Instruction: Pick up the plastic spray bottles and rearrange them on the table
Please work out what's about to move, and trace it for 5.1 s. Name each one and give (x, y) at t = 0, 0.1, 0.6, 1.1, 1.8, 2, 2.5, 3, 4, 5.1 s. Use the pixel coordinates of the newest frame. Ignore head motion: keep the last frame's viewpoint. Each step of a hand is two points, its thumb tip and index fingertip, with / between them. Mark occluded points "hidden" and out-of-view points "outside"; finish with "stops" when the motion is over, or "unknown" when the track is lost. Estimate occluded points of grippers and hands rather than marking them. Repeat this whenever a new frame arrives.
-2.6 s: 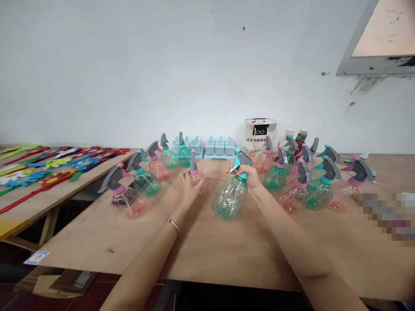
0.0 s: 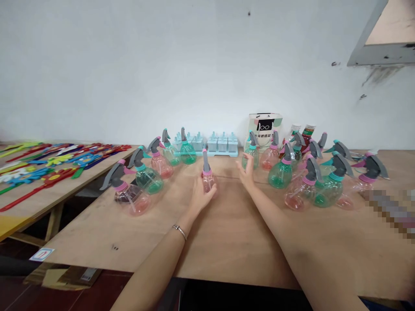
green spray bottle: (250, 156) (253, 146) stops
pink spray bottle: (208, 180) (212, 181) (229, 188) (240, 188) (237, 186) (237, 186) (236, 185) (246, 176) (259, 155) (259, 155)
green spray bottle: (187, 150) (187, 150) (187, 150) (187, 150) (206, 176) (209, 181) (210, 181) (210, 182) (217, 186) (234, 189)
left hand: (214, 186)/(206, 172) (218, 187)/(209, 173) (212, 181)/(205, 171) (195, 149)/(179, 140) (211, 178)/(201, 167) (215, 184)/(204, 170) (215, 184)/(205, 169) (215, 184)/(206, 170) (220, 191)/(214, 174) unknown
right hand: (236, 161)/(242, 152) (219, 171)/(222, 155) (223, 169)/(217, 165) (239, 168)/(233, 163) (240, 166)/(236, 163) (236, 168)/(229, 163) (236, 164)/(231, 160) (244, 158)/(242, 156) (212, 178)/(220, 157) (239, 169)/(231, 159)

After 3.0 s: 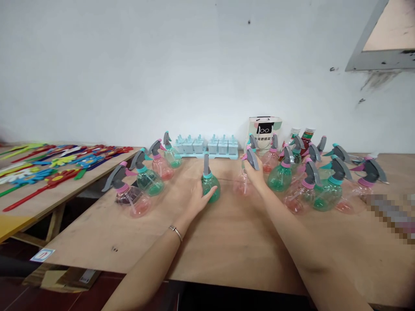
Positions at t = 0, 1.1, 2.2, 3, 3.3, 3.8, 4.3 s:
pink spray bottle: (245, 178) (258, 157) stops
green spray bottle: (209, 184) (216, 187) (233, 191) (241, 188) (240, 186) (236, 185) (243, 194)
pink spray bottle: (132, 196) (132, 196) hidden (201, 188) stops
left hand: (215, 186)/(206, 172) (220, 193)/(214, 176) unknown
right hand: (243, 161)/(242, 158) (212, 180)/(220, 159) (238, 171)/(230, 161) (243, 169)/(234, 160) (243, 168)/(238, 162) (241, 168)/(237, 163) (241, 176)/(235, 171)

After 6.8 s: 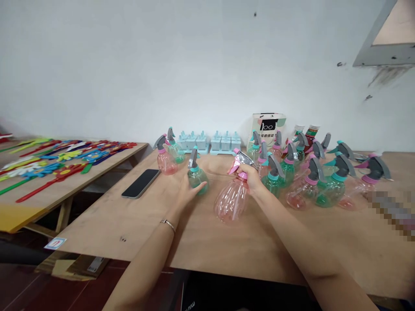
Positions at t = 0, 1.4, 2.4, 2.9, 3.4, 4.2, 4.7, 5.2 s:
pink spray bottle: hidden (226, 196) (231, 159) (236, 153) (233, 141) stops
green spray bottle: (197, 177) (197, 176) (197, 177) (198, 177) (213, 183) (228, 190) (227, 189) (222, 189)
pink spray bottle: (166, 160) (166, 160) (166, 160) (166, 160) (166, 160) (166, 159) (187, 175) (188, 175)
left hand: (204, 182)/(193, 169) (205, 182)/(193, 168) (205, 182)/(193, 169) (205, 182)/(194, 168) (221, 195)/(210, 175) (177, 159)/(161, 156) (195, 178)/(182, 171) (195, 178)/(182, 169)

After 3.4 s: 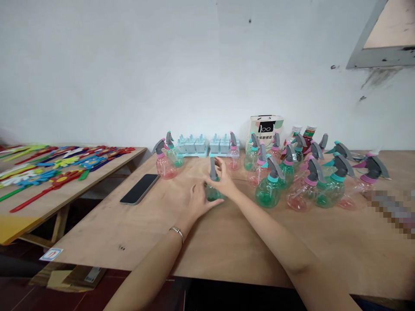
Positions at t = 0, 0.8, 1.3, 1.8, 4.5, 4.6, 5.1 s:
green spray bottle: (213, 187) (230, 194) (228, 193) (222, 194) (232, 154) stops
pink spray bottle: (165, 163) (165, 164) (187, 180) (188, 179) (218, 190) stops
pale green spray bottle: (174, 154) (174, 154) (174, 154) (174, 154) hidden hidden (183, 171)
left hand: (222, 198)/(209, 179) (176, 163)/(160, 161) (194, 182)/(181, 175) (195, 182)/(182, 174) unknown
right hand: (203, 178)/(211, 157) (225, 166)/(220, 170) (228, 167)/(218, 169) (224, 169)/(214, 168) (211, 181)/(211, 169) (212, 181)/(211, 169) (223, 173)/(216, 169)

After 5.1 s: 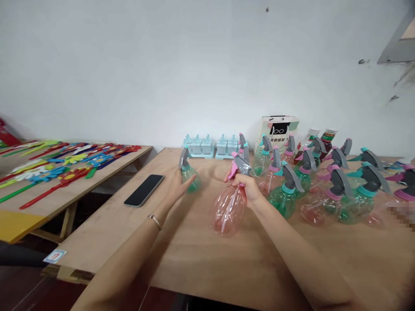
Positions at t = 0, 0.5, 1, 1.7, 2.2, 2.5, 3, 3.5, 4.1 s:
pink spray bottle: (230, 203) (229, 205) (227, 207) (229, 208) (254, 200) (255, 197) (252, 200) stops
pale green spray bottle: (189, 175) (197, 188) (196, 190) (196, 190) (196, 190) (197, 191) (208, 204) (215, 223) (210, 222)
left hand: (194, 174)/(187, 168) (203, 192)/(193, 180) (204, 193)/(191, 179) (204, 193)/(192, 179) (204, 193)/(191, 180) (206, 180)/(197, 163) (206, 178)/(206, 168) (213, 171)/(212, 178) (203, 177)/(208, 179)
right hand: (233, 182)/(225, 177) (233, 183)/(226, 179) (227, 180)/(221, 180) (232, 181)/(230, 187) (247, 183)/(250, 176) (247, 187)/(255, 173) (242, 209)/(253, 191) stops

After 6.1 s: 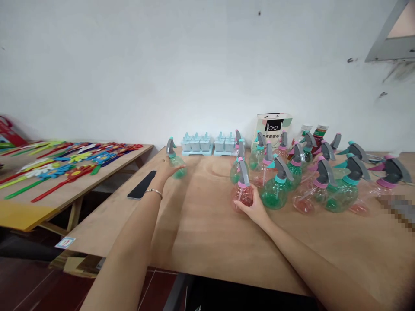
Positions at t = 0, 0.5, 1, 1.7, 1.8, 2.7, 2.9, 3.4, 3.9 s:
green spray bottle: (238, 167) (238, 167) (238, 167) (240, 168) (240, 168) (242, 187) stops
pink spray bottle: (243, 192) (243, 191) (239, 194) (219, 202) (215, 203) (219, 217) (221, 211) (220, 207) (220, 205)
pale green spray bottle: (176, 162) (178, 159) (181, 152) stops
right hand: (235, 201)/(244, 184) (234, 203)/(243, 184) (235, 201)/(241, 184) (233, 176)/(247, 164) (229, 173)/(247, 161) (231, 200)/(245, 181) stops

